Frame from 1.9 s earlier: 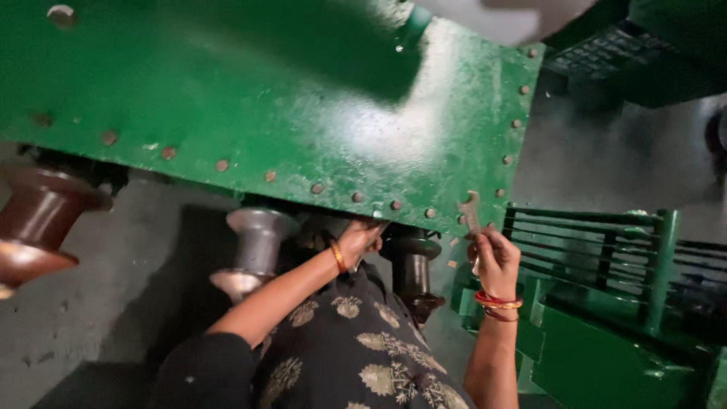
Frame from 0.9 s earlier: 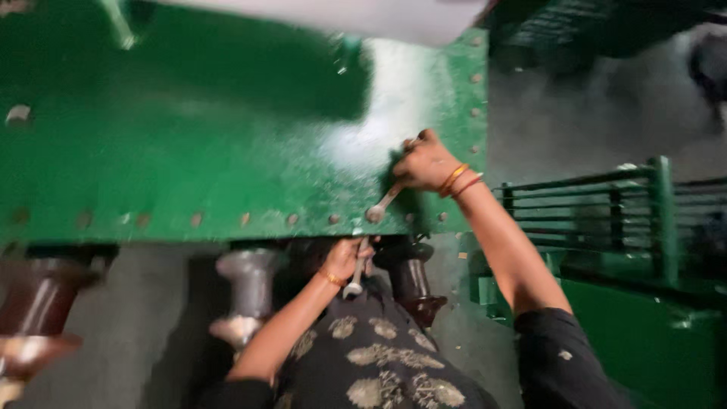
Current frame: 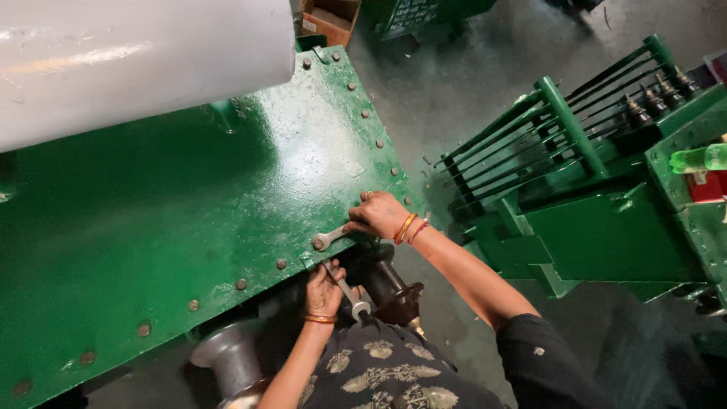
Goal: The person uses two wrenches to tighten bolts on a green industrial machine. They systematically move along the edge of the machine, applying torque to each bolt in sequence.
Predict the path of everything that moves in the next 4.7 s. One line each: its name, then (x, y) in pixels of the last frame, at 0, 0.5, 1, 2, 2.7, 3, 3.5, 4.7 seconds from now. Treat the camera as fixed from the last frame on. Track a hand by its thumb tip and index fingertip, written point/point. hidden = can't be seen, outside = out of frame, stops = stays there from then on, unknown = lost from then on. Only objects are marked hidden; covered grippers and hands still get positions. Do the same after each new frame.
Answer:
large silver open-ended wrench: (345, 228) (348, 231) (354, 251) (309, 201) (312, 281) (288, 225) (364, 252) (351, 276)
small silver open-ended wrench: (345, 289) (320, 297) (339, 291) (341, 289) (335, 293) (332, 295) (339, 297) (331, 303)
left hand: (321, 258)/(323, 254) (316, 261)/(311, 244) (321, 257)/(330, 249) (327, 272)/(330, 253) (279, 265)/(327, 252) (279, 262)/(313, 246) (299, 260)/(332, 259) (300, 260)/(316, 254)
right hand: (346, 230)/(362, 220) (350, 231)/(363, 224) (378, 274)/(360, 249) (287, 181)/(289, 174) (301, 336)/(295, 332) (237, 224)/(239, 216) (396, 270)/(384, 247) (385, 308)/(373, 305)

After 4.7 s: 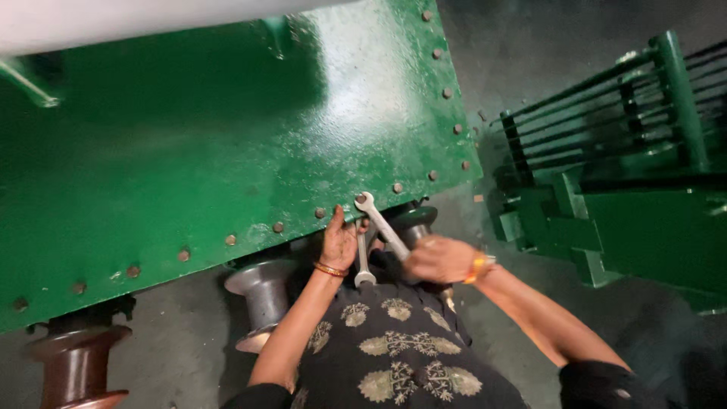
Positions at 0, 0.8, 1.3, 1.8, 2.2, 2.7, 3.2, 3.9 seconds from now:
large silver open-ended wrench: (389, 233) (338, 160) (377, 154) (389, 155) (392, 158) (381, 154) (384, 157) (401, 189)
small silver open-ended wrench: (362, 254) (360, 250) (362, 248) (359, 255) (357, 255) (347, 255) (341, 246) (348, 261)
hex bolt: (361, 198) (363, 194) (364, 194) (367, 194) (364, 195) (353, 190) (346, 176) (357, 194)
left hand: (337, 206)/(354, 202) (342, 201)/(358, 200) (351, 192)/(372, 213) (358, 198)/(363, 220) (355, 199)/(365, 207) (339, 191)/(348, 202) (335, 178)/(340, 186) (345, 196)/(351, 206)
right hand: (419, 271)/(407, 267) (293, 143)/(301, 135) (363, 102)/(379, 110) (381, 97)/(394, 108) (388, 109)/(401, 122) (377, 126)/(394, 133) (394, 131)/(405, 140) (416, 173)/(431, 185)

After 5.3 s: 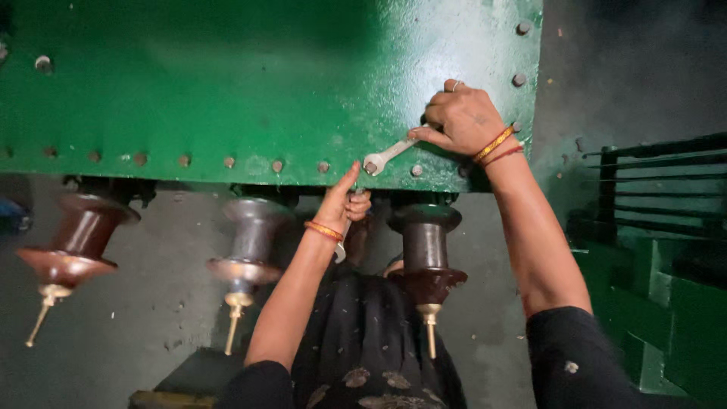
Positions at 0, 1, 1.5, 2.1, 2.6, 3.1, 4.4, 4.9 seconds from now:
large silver open-ended wrench: (409, 142) (428, 153) (436, 176) (482, 175) (412, 229) (400, 236) (419, 221) (447, 207)
small silver open-ended wrench: (342, 242) (345, 236) (353, 239) (359, 251) (358, 258) (354, 259) (367, 240) (364, 245)
hex bolt: (370, 167) (376, 157) (386, 158) (389, 177) (389, 177) (388, 184) (392, 167) (392, 167)
left hand: (353, 164)/(362, 179) (364, 154)/(368, 166) (377, 158)/(382, 168) (368, 172)/(374, 204) (372, 180)/(382, 209) (369, 183)/(374, 202) (396, 199)/(395, 206) (384, 189)/(394, 196)
right hand: (414, 133)/(440, 126) (418, 162)/(454, 154) (424, 182)/(461, 191) (479, 212)/(493, 220) (415, 247)/(410, 258) (398, 248)/(395, 270) (422, 229)/(408, 224) (448, 212)/(438, 223)

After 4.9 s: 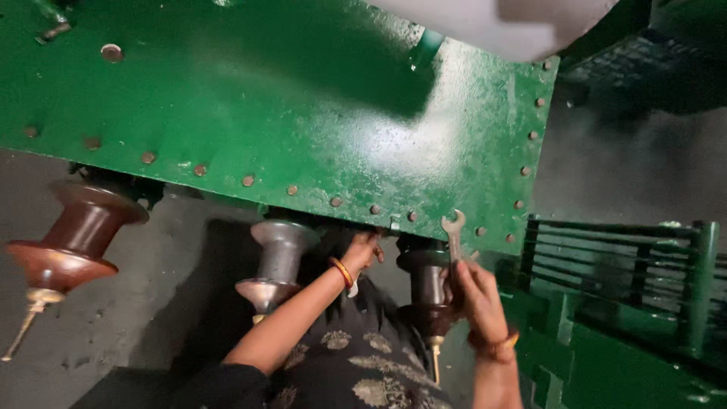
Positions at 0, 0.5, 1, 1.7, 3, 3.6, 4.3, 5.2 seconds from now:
large silver open-ended wrench: (457, 259) (414, 194) (411, 193) (425, 215) (432, 212) (423, 224) (412, 236) (422, 200)
small silver open-ended wrench: (357, 276) (353, 256) (359, 262) (373, 260) (384, 259) (374, 260) stops
left hand: (384, 228)/(390, 235) (365, 238)/(367, 227) (365, 244)/(371, 230) (378, 223)/(381, 219) (386, 223)/(387, 214) (377, 217)/(376, 196) (380, 222)/(372, 225) (379, 226)/(380, 218)
right hand: (459, 264)/(445, 271) (405, 202)/(429, 192) (397, 204)/(407, 193) (425, 236)/(418, 207) (463, 235)/(448, 201) (300, 240)/(283, 237) (438, 274)/(425, 253) (441, 187)/(444, 181)

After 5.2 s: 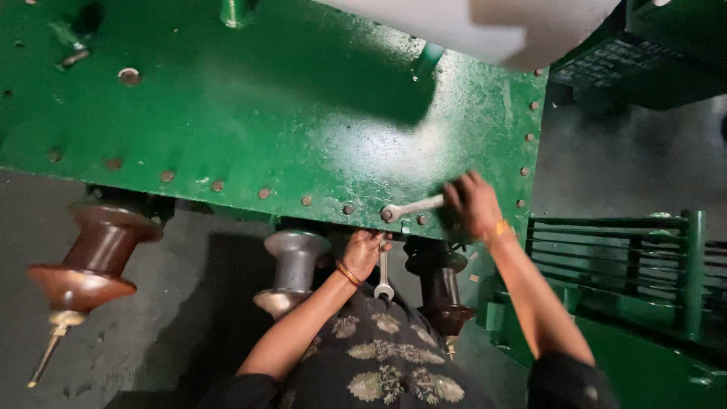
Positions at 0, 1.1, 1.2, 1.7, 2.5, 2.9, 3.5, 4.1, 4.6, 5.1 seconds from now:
large silver open-ended wrench: (426, 204) (424, 198) (429, 218) (405, 248) (431, 213) (391, 189) (378, 189) (397, 217) (423, 220) (406, 214)
small silver open-ended wrench: (384, 267) (383, 266) (384, 267) (379, 269) (375, 270) (371, 277) (355, 277) (354, 263) (360, 277) hidden
hex bolt: (386, 214) (388, 211) (389, 213) (383, 216) (379, 219) (375, 221) (355, 214) (359, 216) (363, 217) (366, 230)
left hand: (385, 232)/(385, 224) (385, 230)/(385, 219) (385, 230)/(384, 222) (379, 233)/(379, 222) (375, 228)/(379, 224) (378, 227)/(373, 229) (354, 211)/(353, 217) (357, 193)/(354, 194) (346, 211)/(361, 226) (371, 228)/(364, 231)
right hand: (443, 191)/(446, 186) (442, 170)/(452, 173) (450, 226)/(460, 211) (404, 264)/(414, 266) (435, 213)/(443, 213) (395, 195)/(401, 182) (376, 187)/(399, 167) (398, 220)/(416, 228) (423, 228)/(450, 230) (409, 220)/(428, 206)

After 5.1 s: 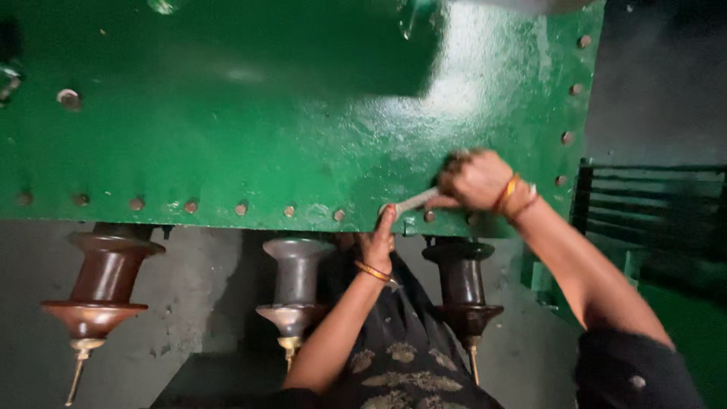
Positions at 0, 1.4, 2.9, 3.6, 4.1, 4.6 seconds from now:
large silver open-ended wrench: (425, 198) (422, 221) (433, 178) (432, 214) (461, 186) (382, 150)
small silver open-ended wrench: hidden hidden hidden hidden (387, 227) (366, 240)
hex bolt: (385, 212) hidden hidden hidden (407, 186) (407, 186)
left hand: (390, 211)/(384, 212) (391, 175)/(387, 167) (384, 173)/(377, 166) (394, 173)/(387, 166) (388, 216)/(396, 214) (361, 205)/(360, 193)
right hand: (429, 206)/(451, 185) (421, 231)/(440, 243) (418, 195)/(455, 177) (427, 219)/(450, 230) (453, 195)/(490, 199) (391, 161)/(407, 134)

